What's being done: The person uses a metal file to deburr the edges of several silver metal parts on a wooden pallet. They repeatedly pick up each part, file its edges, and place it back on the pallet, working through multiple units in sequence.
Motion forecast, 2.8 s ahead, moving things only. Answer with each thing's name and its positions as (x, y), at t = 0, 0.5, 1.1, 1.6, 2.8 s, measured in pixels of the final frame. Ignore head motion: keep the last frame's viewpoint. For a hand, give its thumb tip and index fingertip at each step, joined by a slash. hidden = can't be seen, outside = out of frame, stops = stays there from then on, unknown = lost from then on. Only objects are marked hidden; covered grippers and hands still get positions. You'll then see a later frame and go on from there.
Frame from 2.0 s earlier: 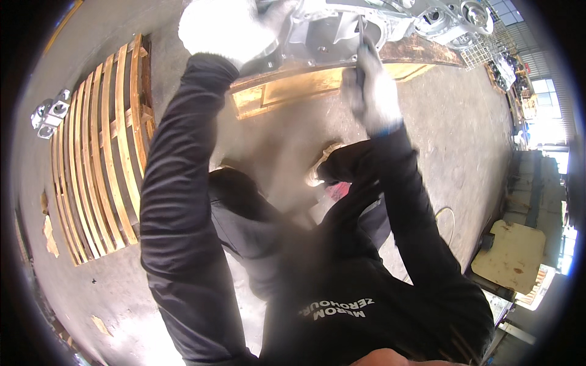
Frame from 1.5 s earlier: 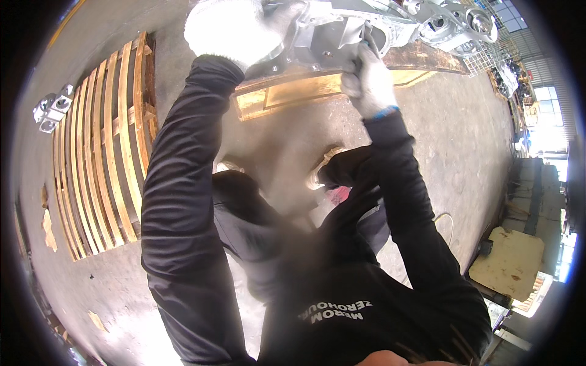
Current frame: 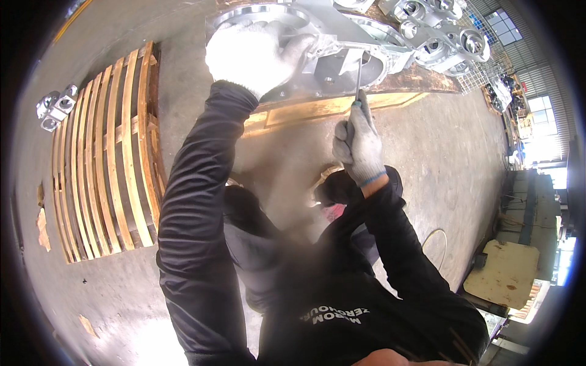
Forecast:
metal file with green and black handle: (358, 93) (358, 95) (362, 95) (368, 92) (380, 90)
left hand: (314, 40)/(280, 31) (310, 42)/(280, 30) (324, 60)/(306, 26) (377, 115)/(362, 98) (398, 105)/(377, 107)
right hand: (357, 94)/(353, 85) (350, 112)/(357, 93) (367, 104)/(357, 94) (372, 112)/(370, 110) (389, 101)/(376, 98)

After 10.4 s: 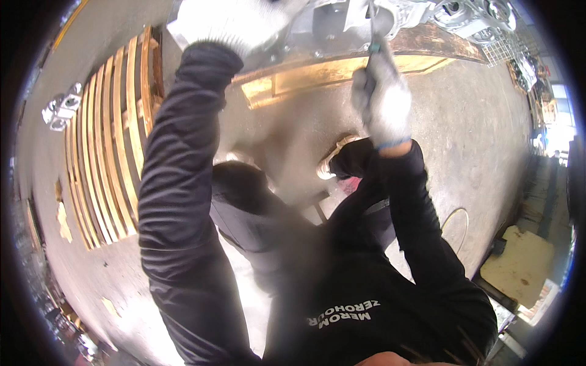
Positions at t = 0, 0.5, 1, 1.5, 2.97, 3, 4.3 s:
metal file with green and black handle: (374, 42) (335, 77) (270, 72) (271, 52) (300, 47) (312, 55) (307, 57)
left hand: (309, 3)/outside outside outside outside outside/(230, 4) outside/(230, 4) outside
right hand: (362, 43)/(359, 25) (342, 120)/(347, 90) (288, 115)/(266, 97) (280, 65)/(260, 56) (313, 71)/(296, 47) (317, 73)/(299, 50) (324, 87)/(309, 51)

